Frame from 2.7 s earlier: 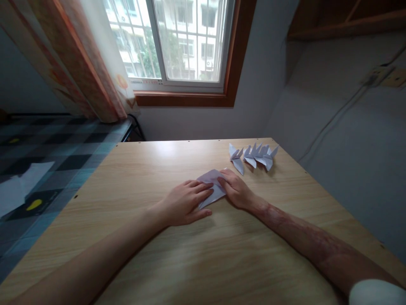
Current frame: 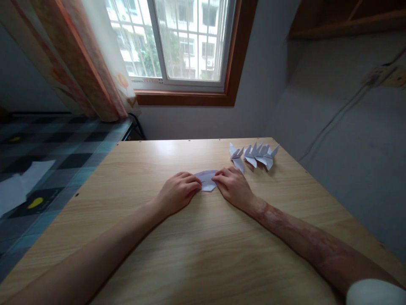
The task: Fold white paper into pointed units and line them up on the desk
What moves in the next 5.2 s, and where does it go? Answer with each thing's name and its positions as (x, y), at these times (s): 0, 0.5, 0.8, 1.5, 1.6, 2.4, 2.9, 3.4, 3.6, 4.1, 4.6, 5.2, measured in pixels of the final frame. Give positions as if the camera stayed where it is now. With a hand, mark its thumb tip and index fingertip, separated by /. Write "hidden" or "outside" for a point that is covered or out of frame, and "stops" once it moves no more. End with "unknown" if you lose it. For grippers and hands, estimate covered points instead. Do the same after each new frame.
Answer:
white folded paper unit: (207, 180) (207, 181) (205, 182) (206, 183) (206, 185) (206, 191) (206, 190) (205, 192) (205, 192) (205, 193) (204, 194) (204, 189)
left hand: (198, 188)/(202, 191) (196, 187)/(205, 180) (199, 190)/(203, 187) (199, 189)/(200, 189) (200, 189)/(200, 189) (200, 194)/(200, 195) (201, 191)/(204, 183) (200, 191)/(203, 191) (201, 192)/(204, 193) (199, 201)/(206, 198) (199, 205)/(205, 199) (196, 195)/(204, 193)
right hand: (216, 182)/(211, 182) (218, 182)/(211, 177) (213, 189)/(203, 178) (213, 189)/(209, 181) (213, 188)/(210, 185) (210, 193)/(216, 194) (211, 193)/(206, 181) (210, 192)/(207, 191) (210, 193)/(207, 193) (209, 199)/(204, 195) (211, 202)/(206, 198) (213, 197)/(204, 194)

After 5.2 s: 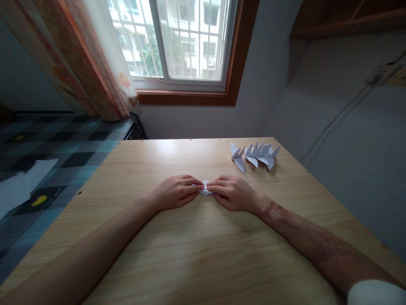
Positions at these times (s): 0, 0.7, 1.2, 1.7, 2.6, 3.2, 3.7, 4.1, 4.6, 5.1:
left hand: (197, 194)/(206, 191) (201, 188)/(206, 186) (202, 186)/(205, 179) (205, 199)/(207, 194) (203, 194)/(209, 195) (206, 196)/(207, 197) (205, 196)/(210, 194) (203, 196)/(210, 194) (204, 194)/(207, 195) (202, 191)/(205, 192)
right hand: (215, 196)/(205, 193) (217, 185)/(210, 178) (216, 180)/(212, 177) (216, 189)/(211, 191) (211, 193)/(212, 182) (211, 193)/(210, 190) (211, 197)/(211, 193) (212, 196)/(209, 194) stops

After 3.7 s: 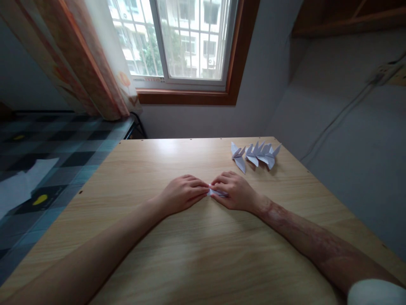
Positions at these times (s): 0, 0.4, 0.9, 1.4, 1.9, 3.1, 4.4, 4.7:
white folded paper unit: (211, 191) (209, 189) (209, 189) (208, 189) (207, 190) (207, 176) stops
left hand: (206, 196)/(210, 194) (204, 195)/(211, 193) (204, 193)/(208, 194) (203, 190)/(206, 192) (203, 189)/(205, 190) (211, 184)/(209, 180) (207, 180)/(205, 180) (206, 181)/(204, 180)
right hand: (212, 197)/(211, 192) (213, 195)/(210, 194) (213, 193)/(212, 195) (213, 192)/(212, 193) (212, 191)/(211, 193) (214, 182)/(218, 182) stops

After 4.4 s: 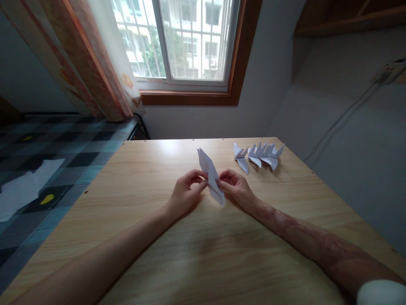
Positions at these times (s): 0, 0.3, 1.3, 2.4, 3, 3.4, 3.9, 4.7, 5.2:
white folded paper unit: (211, 177) (213, 179) (213, 181) (214, 185) (214, 182) (213, 186) (214, 185) (212, 188) (214, 185)
right hand: (216, 183)/(218, 180) (217, 183)/(220, 183) (216, 182)/(219, 180) (217, 183)/(215, 183) (215, 185)/(216, 180) (214, 186)/(213, 176) (214, 184)/(214, 183) (211, 190)/(210, 192) (213, 186)/(219, 191)

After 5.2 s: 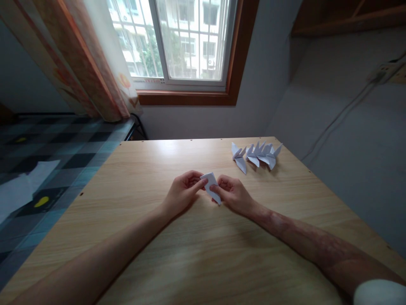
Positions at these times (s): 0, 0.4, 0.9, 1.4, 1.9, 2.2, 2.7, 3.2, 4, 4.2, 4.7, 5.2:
white folded paper unit: (211, 186) (206, 177) (207, 180) (212, 190) (211, 190) (209, 192) (210, 193) (210, 194) (208, 186) stops
left hand: (209, 182)/(206, 181) (202, 174)/(198, 174) (204, 174)/(201, 175) (209, 182)/(202, 179) (212, 184)/(209, 185) (213, 185)/(212, 186) (212, 185)/(211, 189) (212, 185)/(209, 191) (209, 181)/(204, 189) (207, 178)/(207, 186) (207, 179)/(207, 186) (207, 180)/(212, 179)
right hand: (210, 187)/(216, 192) (208, 188)/(209, 189) (215, 181)/(216, 188) (213, 184)/(214, 184) (212, 185)/(214, 186) (213, 185)/(214, 187) (211, 191)/(215, 189) (214, 185)/(215, 177) (213, 186)/(211, 181) stops

